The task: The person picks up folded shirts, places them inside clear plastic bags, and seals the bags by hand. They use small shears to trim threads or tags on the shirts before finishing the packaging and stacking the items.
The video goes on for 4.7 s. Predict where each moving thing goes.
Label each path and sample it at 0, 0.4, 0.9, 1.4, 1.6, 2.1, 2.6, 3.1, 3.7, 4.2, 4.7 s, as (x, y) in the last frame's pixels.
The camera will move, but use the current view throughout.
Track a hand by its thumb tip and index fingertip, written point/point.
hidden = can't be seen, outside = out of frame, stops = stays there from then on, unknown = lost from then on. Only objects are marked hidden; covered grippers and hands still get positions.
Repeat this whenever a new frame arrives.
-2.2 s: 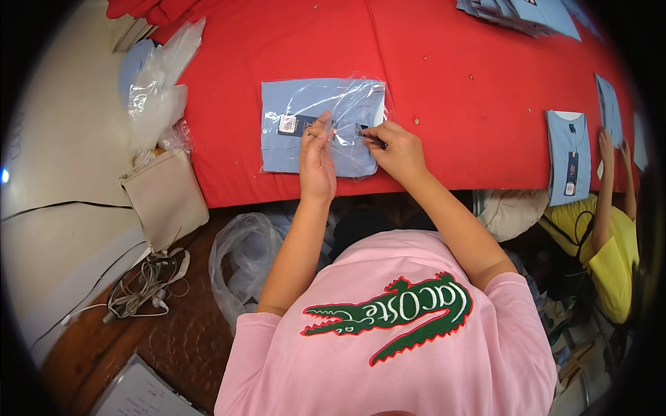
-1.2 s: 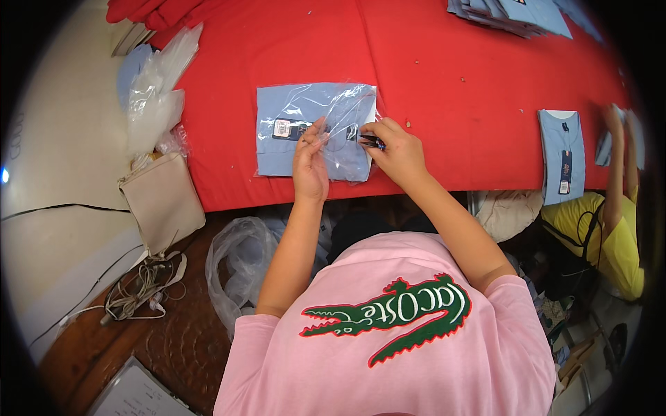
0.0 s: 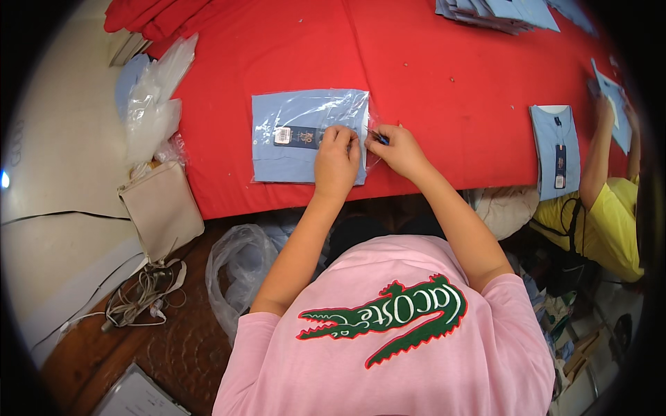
folded blue shirt in clear plastic bag: (310, 137) (310, 137) (311, 138) (313, 136) (313, 138) (309, 152) (318, 60) (361, 80) (356, 78) (367, 78) (369, 95)
small blue thread snips: (380, 137) (366, 141) (449, 110) (489, 128) stops
left hand: (356, 141)/(354, 136) (353, 144)/(350, 139) (385, 214)/(386, 209) (377, 163)/(384, 153) (356, 117)/(353, 83) (346, 129)/(343, 113) (281, 39)/(277, 31) (326, 151)/(330, 143) (413, 109)/(419, 86) (401, 160)/(405, 126) (367, 194)/(362, 172)
right hand: (367, 144)/(373, 140) (364, 146)/(370, 137) (445, 112)/(453, 107) (404, 157)/(397, 147) (391, 179)/(391, 168) (405, 143)/(399, 139) (409, 77)/(403, 70) (407, 204)/(394, 193) (426, 153)/(424, 147) (421, 179)/(409, 165) (431, 178)/(426, 170)

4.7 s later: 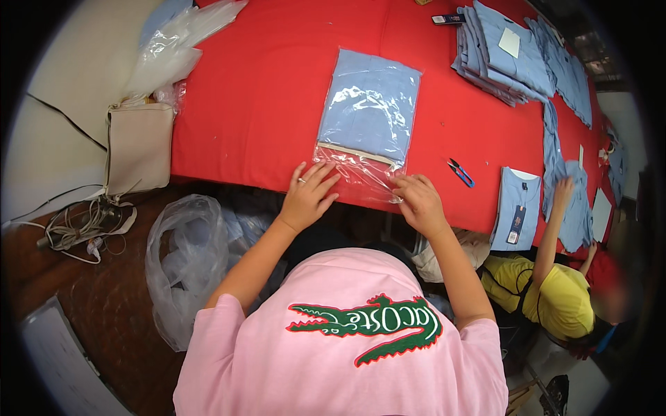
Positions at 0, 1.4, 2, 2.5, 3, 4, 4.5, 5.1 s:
folded blue shirt in clear plastic bag: (369, 112) (372, 122) (371, 121) (370, 120) (371, 116) (370, 117) (360, 139) (180, 26)
left hand: (336, 198)/(338, 176) (330, 152)/(335, 151) (338, 124)/(337, 136) (328, 128)/(323, 114) (372, 130)/(379, 104) (343, 149)/(327, 134) (285, 134)/(279, 121) (137, 53)/(149, 43)
right hand: (398, 200)/(396, 192) (409, 150)/(406, 150) (401, 154)/(401, 152) (403, 149)/(410, 137) (374, 136)/(382, 108) (367, 176)/(368, 142) (386, 161)/(377, 139) (335, 83)/(334, 82)

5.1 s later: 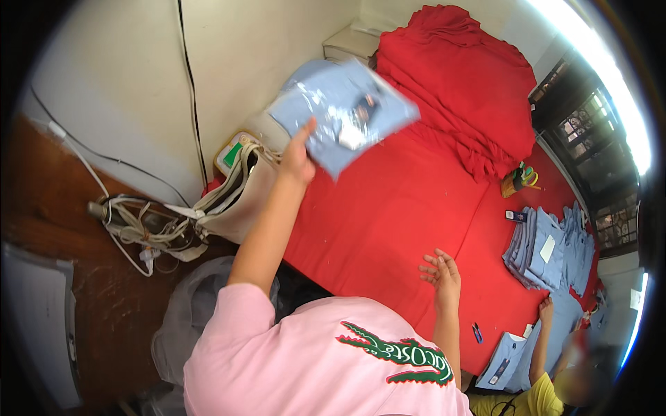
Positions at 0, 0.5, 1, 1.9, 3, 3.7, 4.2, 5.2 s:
folded blue shirt in clear plastic bag: (343, 114) (339, 86) stops
stack of clear plastic bags: (354, 121) (361, 127) (405, 128) (395, 227) (382, 247) (365, 241) stops
left hand: (314, 119)/(319, 112) (354, 142)/(366, 123) (386, 126)/(386, 127) (372, 270)/(377, 247) (348, 244)/(348, 234) (265, 341)/(267, 341) (334, 354)/(332, 355) (291, 377)/(288, 374)
right hand: (442, 258)/(436, 251) (414, 265)/(411, 262) (417, 227)/(426, 221) (407, 252)/(404, 256) (458, 249)/(463, 240) (385, 394)/(385, 392) (419, 401)/(419, 398) outside

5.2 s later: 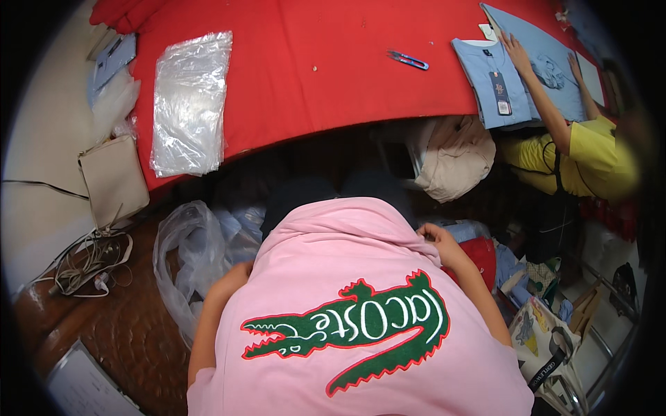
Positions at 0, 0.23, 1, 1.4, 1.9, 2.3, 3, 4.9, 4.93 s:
left hand: (265, 272)/(266, 271) (266, 287)/(268, 286) (266, 288)/(270, 284) (282, 196)/(286, 191) (351, 183)/(359, 182) (357, 183)/(365, 183) (375, 178)/(380, 181) (260, 247)/(266, 257) (258, 246)/(264, 257)
right hand: (414, 242)/(415, 243) (418, 265)/(417, 260) (428, 251)/(427, 244) (399, 199)/(391, 189) (392, 164)/(393, 180) (422, 141)/(419, 167) (421, 155)/(417, 175) (438, 262)/(430, 267) (437, 263)/(430, 268)

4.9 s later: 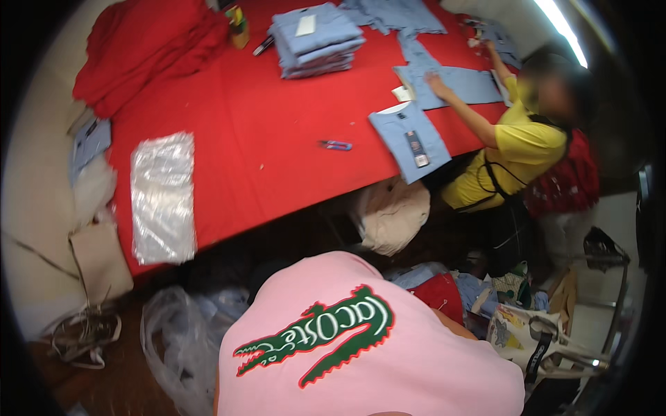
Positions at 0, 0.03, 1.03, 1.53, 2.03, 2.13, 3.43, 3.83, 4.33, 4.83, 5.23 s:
single clear plastic bag: hidden hidden hidden hidden hidden hidden (208, 116) (232, 125) (231, 114) (220, 135) (234, 149)
left hand: (238, 318)/(244, 327) (236, 318)/(242, 327) (240, 304)/(238, 311) (218, 294)/(219, 301) (153, 219)/(144, 218) (152, 217)/(140, 215) (189, 166)/(171, 149) (192, 173)/(180, 148) (186, 180)/(178, 153) (179, 150)/(165, 134) (183, 164)/(179, 152)
right hand: (398, 307)/(393, 314) (398, 309)/(393, 315) (362, 252)/(361, 247) (319, 220)/(320, 219) (199, 184)/(202, 171) (187, 182)/(190, 167) (249, 81)/(249, 93) (288, 105)/(284, 114) (281, 93)/(284, 100) (224, 116)/(237, 94) (236, 128)/(241, 120)

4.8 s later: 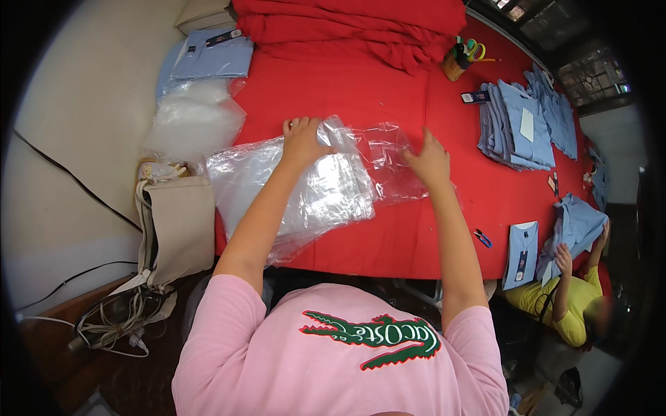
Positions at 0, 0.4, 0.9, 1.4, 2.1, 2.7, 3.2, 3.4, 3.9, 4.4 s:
stack of clear plastic bags: (291, 189) (294, 205) (301, 218) (284, 155) (284, 123) stops
single clear plastic bag: (389, 163) (397, 187) (419, 222) (534, 256) (405, 228) (457, 258) (464, 269) (471, 267) (470, 279) (435, 295)
folded blue shirt with hang tag: (524, 124) (524, 124) (524, 124) (524, 124) (524, 124) (524, 124) (521, 120) (515, 127) (390, 238) (396, 239)
left hand: (332, 149)/(318, 118) (336, 171)/(332, 151) (344, 179)/(324, 172) (275, 98)/(260, 96) (376, 222)/(367, 207) (493, 172)/(491, 176) (502, 122)/(493, 118) (482, 128)/(475, 121) (352, 268)/(342, 262) (376, 243)/(369, 231)
right hand: (406, 150)/(426, 132) (410, 169)/(416, 161) (450, 206)/(447, 219) (546, 279)/(544, 268) (424, 224)/(428, 212) (478, 247)/(474, 240) (471, 280)/(471, 277) (483, 267)/(485, 265) (498, 268)/(496, 264) (448, 303)/(447, 298)

